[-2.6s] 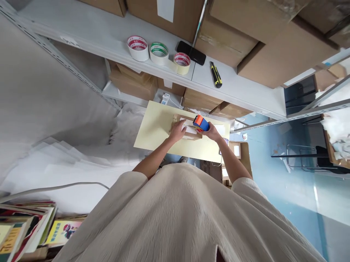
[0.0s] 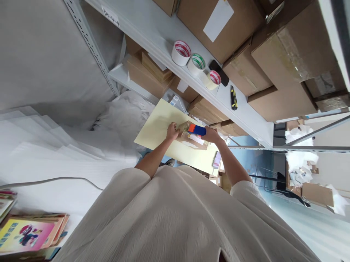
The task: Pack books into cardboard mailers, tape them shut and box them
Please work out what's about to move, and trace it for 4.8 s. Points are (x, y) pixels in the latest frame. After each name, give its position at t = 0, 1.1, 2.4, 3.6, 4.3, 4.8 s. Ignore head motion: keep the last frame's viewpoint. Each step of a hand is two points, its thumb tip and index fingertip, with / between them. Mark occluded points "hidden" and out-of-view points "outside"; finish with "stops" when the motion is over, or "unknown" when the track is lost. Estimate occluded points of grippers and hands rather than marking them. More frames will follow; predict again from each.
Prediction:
blue and orange tape dispenser: (197, 130) (201, 132) (212, 138) (224, 147) (223, 149) (219, 149)
left hand: (180, 130)/(178, 126) (189, 138)/(190, 122) (195, 141)/(195, 126) (196, 140)/(193, 125) (196, 140)/(193, 126) (195, 141)/(198, 128)
right hand: (201, 137)/(203, 133) (203, 140)/(205, 135) (211, 145)/(213, 140) (221, 153)/(224, 150) (222, 156)/(222, 150) (217, 154)/(217, 149)

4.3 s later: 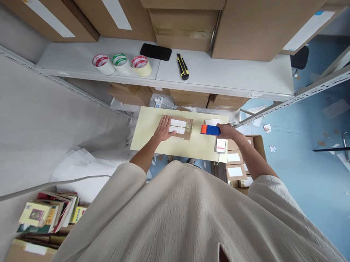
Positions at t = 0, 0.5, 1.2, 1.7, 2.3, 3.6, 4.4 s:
small cardboard mailer with white labels: (177, 127) (177, 127) (177, 127) (177, 128) (175, 128) (168, 122) (172, 122)
blue and orange tape dispenser: (211, 130) (209, 131) (201, 130) (201, 134) (205, 136) (202, 141) (204, 137)
left hand: (176, 131)/(171, 117) (176, 132)/(175, 118) (180, 130)/(176, 120) (180, 130)/(176, 120) (173, 133)/(171, 122) (168, 139)/(172, 128) (178, 136)/(178, 125)
right hand: (217, 137)/(216, 131) (213, 138)/(213, 131) (207, 137)/(205, 130) (204, 140)/(205, 133) (206, 141)/(207, 139) (191, 135)/(195, 129) (206, 142)/(207, 139)

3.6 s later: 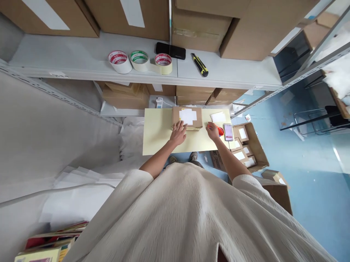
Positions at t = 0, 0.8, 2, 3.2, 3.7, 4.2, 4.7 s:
blue and orange tape dispenser: (218, 131) (216, 128) (220, 126) (207, 141) (203, 141) (204, 142) (205, 139)
left hand: (186, 135)/(187, 125) (193, 131)/(191, 121) (210, 121)/(208, 115) unknown
right hand: (208, 127)/(208, 122) (218, 133)/(216, 130) (216, 133)/(221, 130) (202, 148)/(205, 147) (198, 147)/(201, 147) (199, 147)/(202, 147) (202, 141)/(203, 144)

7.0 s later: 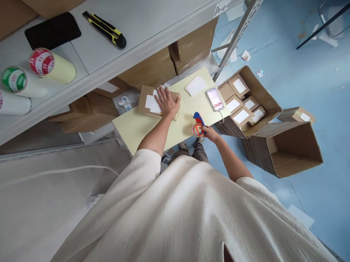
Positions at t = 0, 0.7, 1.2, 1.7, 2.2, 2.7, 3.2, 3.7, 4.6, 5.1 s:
small cardboard mailer with white labels: (158, 103) (161, 106) (161, 107) (161, 107) (164, 106) (165, 105) (165, 107) (161, 103) stops
blue and orange tape dispenser: hidden (189, 125) (188, 122) (192, 119) (193, 116) (192, 117) (187, 110) (195, 124) (192, 120) (194, 124)
left hand: (182, 99)/(172, 85) (183, 118)/(181, 99) (186, 115)/(182, 98) (186, 104)/(178, 89) (181, 103)/(176, 89) (176, 120)/(181, 107) (180, 112)/(179, 101) (178, 103)/(173, 91) (184, 110)/(179, 96) (184, 105)/(176, 91)

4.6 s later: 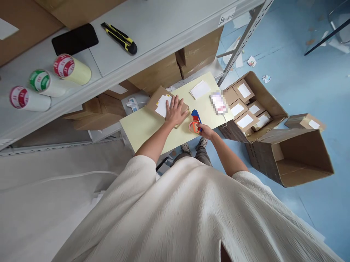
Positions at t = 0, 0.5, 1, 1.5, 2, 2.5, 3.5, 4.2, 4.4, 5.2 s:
small cardboard mailer with white labels: (167, 107) (166, 106) (166, 107) (166, 108) (169, 113) (170, 114) (171, 116) (172, 117) stops
blue and orange tape dispenser: (195, 122) (196, 125) (192, 124) (190, 123) (200, 122) (197, 117) hidden outside outside outside
left hand: (187, 112)/(183, 98) (187, 107)/(181, 93) (188, 109)/(183, 96) (184, 107)/(179, 95) (179, 114)/(180, 103) (178, 115)/(180, 104) (182, 109)/(176, 101) (182, 110)/(177, 101) (182, 110)/(176, 102) (155, 114)/(148, 108)
right hand: (193, 124)/(198, 126) (195, 130)/(199, 130) (195, 129)/(195, 124) (194, 126)/(194, 122) (203, 127)/(205, 122) (204, 118)/(202, 113) unknown

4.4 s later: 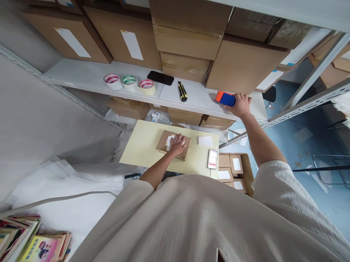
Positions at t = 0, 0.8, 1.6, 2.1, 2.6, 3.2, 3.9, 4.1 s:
small cardboard mailer with white labels: (173, 145) (176, 145) (172, 143) (172, 143) (169, 140) stops
left hand: (184, 145)/(185, 138) (165, 135)/(164, 128) (158, 141)/(158, 135) (168, 151)/(170, 140) (176, 146)/(178, 137) (199, 151)/(200, 147) unknown
right hand: (224, 103)/(232, 97) (186, 140)/(190, 140) (181, 143)/(185, 146) (179, 144)/(185, 147) (197, 144)/(198, 147) (211, 147)/(211, 146) (211, 144)/(211, 142) (211, 143)/(211, 141)

